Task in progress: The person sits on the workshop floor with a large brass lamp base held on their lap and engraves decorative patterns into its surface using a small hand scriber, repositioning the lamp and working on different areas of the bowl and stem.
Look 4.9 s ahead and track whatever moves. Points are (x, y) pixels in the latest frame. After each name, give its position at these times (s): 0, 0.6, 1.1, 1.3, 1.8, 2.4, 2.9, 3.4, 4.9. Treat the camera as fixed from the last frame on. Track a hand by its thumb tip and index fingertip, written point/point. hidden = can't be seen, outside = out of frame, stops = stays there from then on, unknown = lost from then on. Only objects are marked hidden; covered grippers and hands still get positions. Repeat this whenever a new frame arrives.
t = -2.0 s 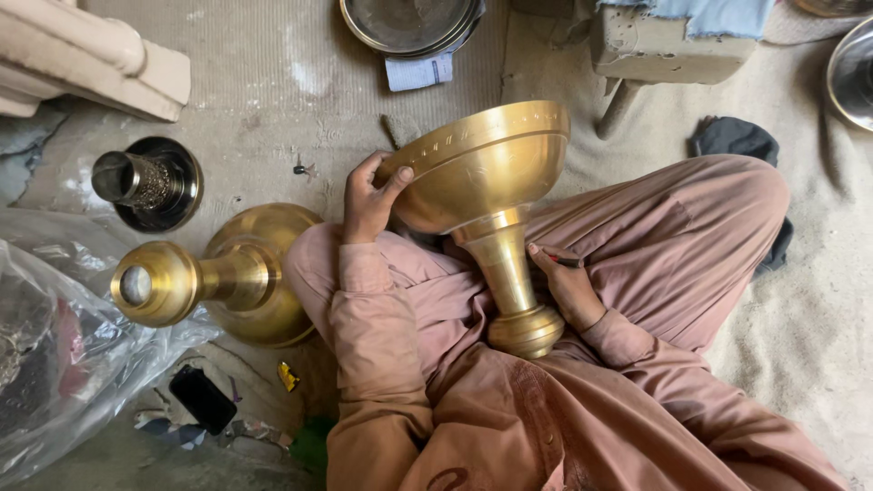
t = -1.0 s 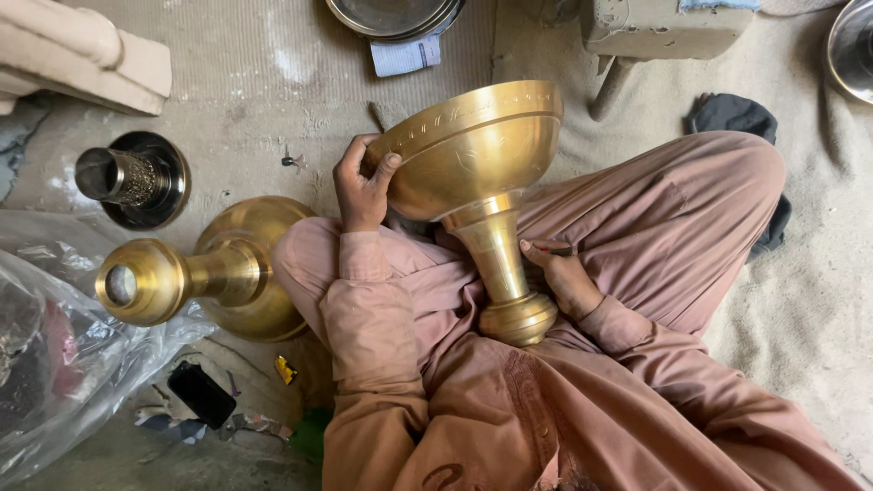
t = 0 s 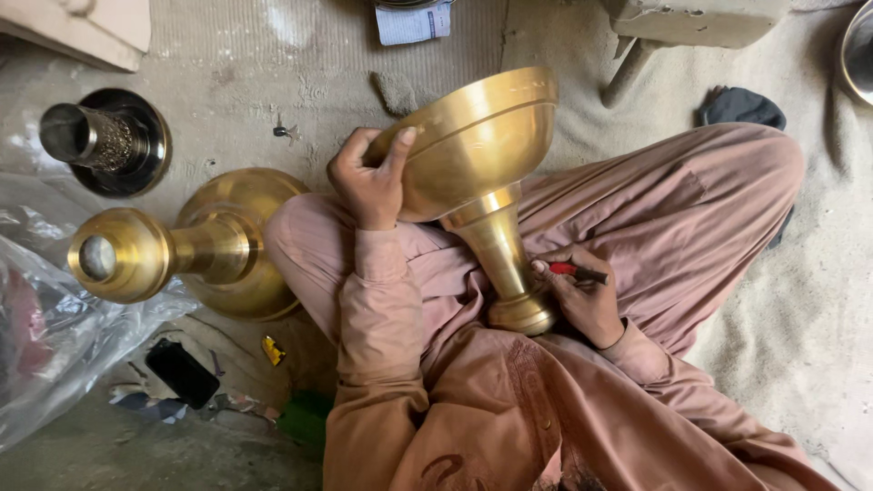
large brass lamp base with engraved bowl: (476, 194) (458, 200) stops
red and black hand scriber: (567, 270) (570, 264) (547, 279) (542, 282) (548, 277) (547, 281) (543, 287) (543, 292) (562, 295)
left hand: (408, 130)/(393, 143) (410, 130)/(388, 144) (409, 132)/(387, 149) (408, 132)/(386, 148) (409, 132)/(385, 149) (411, 130)/(386, 147) (412, 131)/(389, 145) (413, 132)/(387, 146) (397, 139)/(379, 158)
right hand: (540, 269)/(537, 261) (540, 261)/(545, 253) (523, 272)/(525, 260) (521, 276)/(522, 261) (525, 271)/(530, 268) (525, 279)/(531, 277) (522, 285)/(525, 280) (522, 290)/(526, 285) (535, 296)/(537, 291)

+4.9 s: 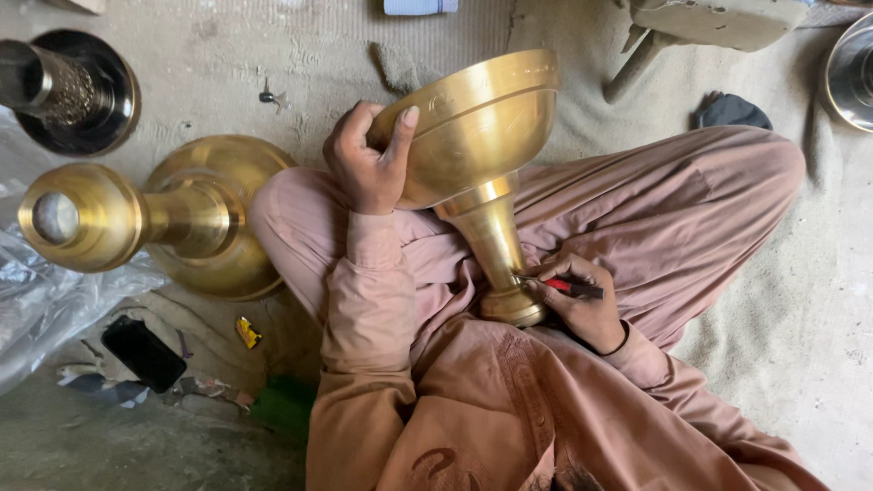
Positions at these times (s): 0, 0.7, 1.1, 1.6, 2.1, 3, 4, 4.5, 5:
large brass lamp base with engraved bowl: (472, 183) (482, 177) (482, 177) (486, 174) (486, 173) (478, 174) (481, 173) (487, 173) (492, 171)
dark metal divider compass: hidden hidden hidden hidden (814, 251) (570, 271) (775, 236) hidden hidden
left hand: (412, 111)/(389, 130) (380, 102)/(375, 132) (376, 107)/(375, 138) (385, 108)/(382, 117) (402, 111)/(394, 105) (405, 110)/(395, 101) (395, 111)/(388, 119) stops
right hand: (536, 286)/(539, 281) (721, 147)/(703, 166) (658, 165)/(655, 174) (664, 202)/(669, 196) (811, 238)/(795, 239) (570, 293)/(560, 256) (719, 230)/(747, 197) (692, 178)/(680, 184) (681, 167)/(664, 179)

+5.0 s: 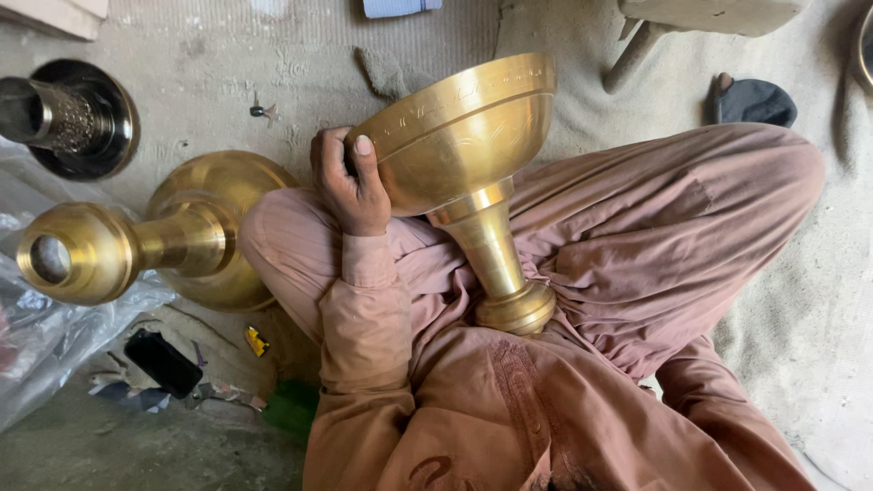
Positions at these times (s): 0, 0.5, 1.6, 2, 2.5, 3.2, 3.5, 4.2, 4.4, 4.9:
red and black hand scriber: hidden hidden (562, 239) (541, 274) (529, 272) (531, 264) (538, 266) (550, 273) (550, 269) (558, 273)
left hand: (364, 138)/(360, 140) (366, 127)/(366, 137) (372, 110)/(370, 128) (371, 114)/(374, 127) (372, 114)/(372, 130) (371, 114)/(373, 129) (370, 114)/(371, 131) (365, 114)/(367, 134) stops
right hand: (677, 169)/(662, 180) (819, 189)/(764, 195) (549, 250)/(549, 241) (532, 276)/(515, 263) (515, 276)/(502, 258) (516, 272)/(502, 258) (527, 279)/(525, 264) (528, 285)/(529, 275) (530, 279)/(531, 271) (535, 285)/(538, 275)

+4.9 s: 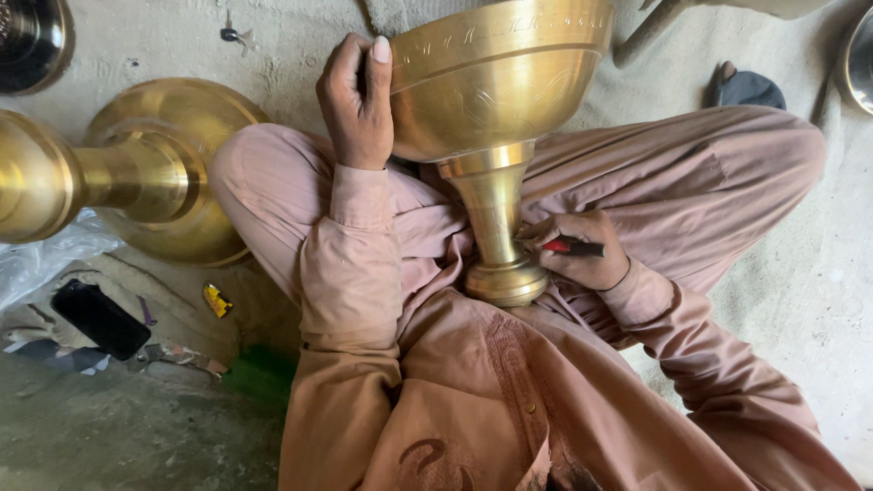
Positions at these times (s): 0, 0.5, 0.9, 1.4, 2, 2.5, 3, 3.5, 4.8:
red and black hand scriber: (563, 245) (565, 257) (564, 262) (571, 258) (552, 248) (555, 247) (560, 246) (563, 236) (542, 276)
left hand: (380, 41)/(378, 71) (373, 45)/(370, 77) (400, 30)/(398, 28) (544, 55)/(507, 19) (468, 63)/(424, 37) (466, 68)/(418, 36) (492, 54)/(448, 11) (487, 58)/(440, 16) (486, 59)/(438, 20)
right hand: (539, 256)/(542, 247) (539, 263)/(542, 254) (540, 268)/(541, 260) (541, 253)/(552, 251) (528, 237)/(534, 229) (530, 233)/(539, 231) (535, 234)/(546, 232) (536, 225)/(547, 226) (520, 275)/(517, 261)

